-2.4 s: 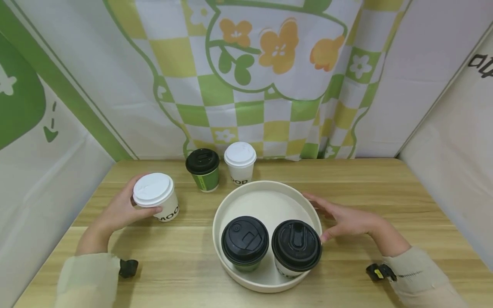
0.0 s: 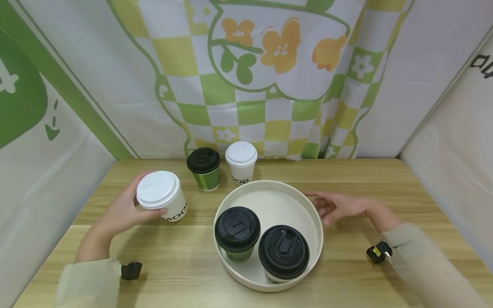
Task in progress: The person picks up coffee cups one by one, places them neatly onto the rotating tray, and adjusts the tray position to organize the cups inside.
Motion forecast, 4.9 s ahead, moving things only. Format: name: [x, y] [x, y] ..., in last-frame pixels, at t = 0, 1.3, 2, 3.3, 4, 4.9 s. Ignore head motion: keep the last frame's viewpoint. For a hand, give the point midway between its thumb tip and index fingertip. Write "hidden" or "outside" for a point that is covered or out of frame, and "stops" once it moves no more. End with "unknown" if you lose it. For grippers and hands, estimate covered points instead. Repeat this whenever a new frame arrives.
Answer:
white cup with white lid: [163, 197] [164, 200] [167, 200] [174, 210] [178, 214] [180, 214]
green cup with black lid: [237, 234] [233, 222] [233, 217] [233, 217] [232, 216] [234, 209]
white cup with black lid: [283, 255] [266, 255] [259, 254] [259, 254] [258, 253] [248, 250]
left hand: [159, 190] [161, 193] [165, 193] [170, 203] [174, 207] [177, 208]
right hand: [304, 206] [304, 221] [308, 223] [295, 198] [297, 203] [300, 210]

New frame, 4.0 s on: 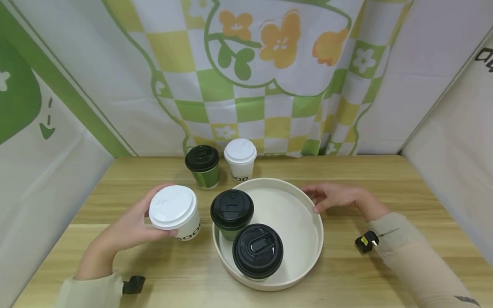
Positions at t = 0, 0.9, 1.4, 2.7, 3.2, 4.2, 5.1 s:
green cup with black lid: [232, 215] [234, 208] [235, 203] [243, 195] [243, 195] [243, 194] [248, 190]
white cup with black lid: [258, 252] [248, 249] [243, 246] [233, 234] [233, 234] [233, 234] [230, 227]
right hand: [297, 201] [300, 208] [303, 215] [303, 233] [305, 210] [291, 198] [296, 203]

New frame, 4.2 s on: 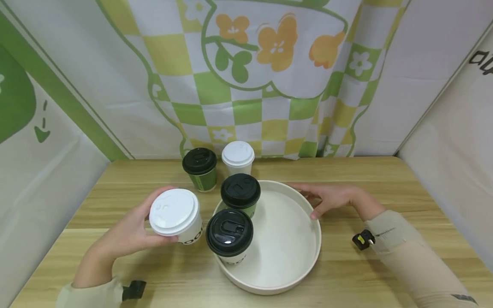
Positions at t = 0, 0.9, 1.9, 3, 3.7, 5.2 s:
white cup with white lid: [177, 217] [176, 217] [176, 220] [181, 223] [192, 234] [234, 245]
green cup with black lid: [241, 197] [246, 193] [253, 191] [258, 188] stops
white cup with black lid: [230, 237] [228, 230] [227, 221] [227, 213] [228, 213] [228, 208]
left hand: [173, 212] [172, 212] [173, 215] [177, 219] [188, 231] [230, 240]
right hand: [289, 200] [293, 205] [300, 213] [303, 224] [302, 227] [302, 228]

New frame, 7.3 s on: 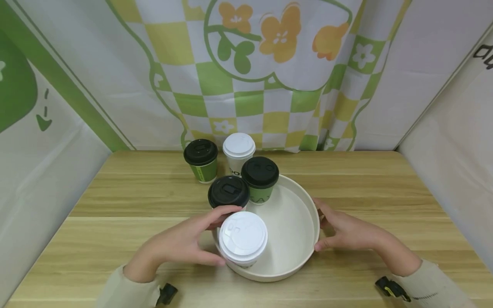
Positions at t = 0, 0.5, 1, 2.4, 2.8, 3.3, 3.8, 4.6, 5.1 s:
green cup with black lid: [202, 161] [202, 161] [202, 161] [202, 161] [202, 161] [202, 161] [202, 161] [196, 169] [190, 177]
left hand: [228, 232] [209, 226] [195, 211] [193, 162] [196, 156] [197, 153] [197, 154] [191, 161] [185, 168]

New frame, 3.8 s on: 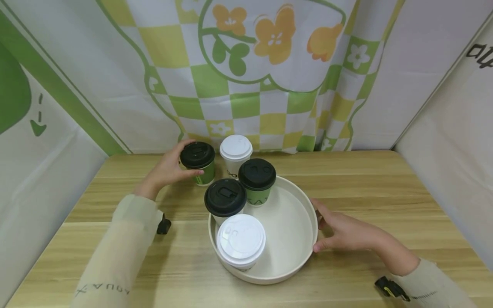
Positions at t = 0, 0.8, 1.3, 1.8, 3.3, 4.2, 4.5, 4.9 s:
white cup with white lid: [241, 242] [241, 242] [241, 242] [241, 242] [241, 242] [232, 235] [230, 233] [228, 230]
green cup with black lid: [199, 163] [193, 172] [186, 180] [181, 190] [176, 204] [180, 204] stops
green cup with black lid: [257, 181] [257, 181] [257, 181] [257, 181] [261, 181] [267, 182] [270, 182] [273, 182]
white cup with black lid: [226, 203] [226, 203] [226, 203] [226, 203] [227, 199] [231, 194] [232, 191] [235, 189]
left hand: [194, 156] [188, 163] [182, 171] [179, 183] [172, 197] [177, 197] stops
right hand: [299, 221] [300, 220] [300, 220] [300, 220] [291, 195] [295, 203] [297, 205] [298, 208]

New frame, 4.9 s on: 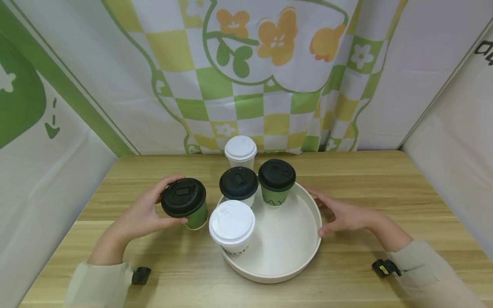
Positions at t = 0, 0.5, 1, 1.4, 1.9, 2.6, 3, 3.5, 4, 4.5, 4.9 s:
white cup with white lid: [233, 228] [231, 224] [230, 220] [230, 220] [230, 220] [229, 216] [229, 212] [230, 209] [230, 205] [231, 201] [231, 200]
green cup with black lid: [186, 204] [184, 205] [183, 206] [182, 207] [181, 209] [181, 211] [182, 211] [182, 212] [183, 213] [187, 214] [188, 214]
green cup with black lid: [277, 182] [280, 183] [283, 184] [283, 184] [283, 184] [287, 186] [290, 188] [293, 190] [295, 193] [297, 196] [298, 196]
white cup with black lid: [239, 189] [241, 187] [244, 185] [244, 185] [244, 185] [248, 183] [251, 183] [255, 182] [258, 181] stops
left hand: [182, 197] [181, 199] [180, 201] [180, 202] [178, 203] [178, 205] [179, 206] [179, 207] [180, 209] stops
right hand: [302, 208] [303, 213] [303, 217] [306, 206] [296, 195] [299, 201] [301, 204] [304, 208] [304, 212] stops

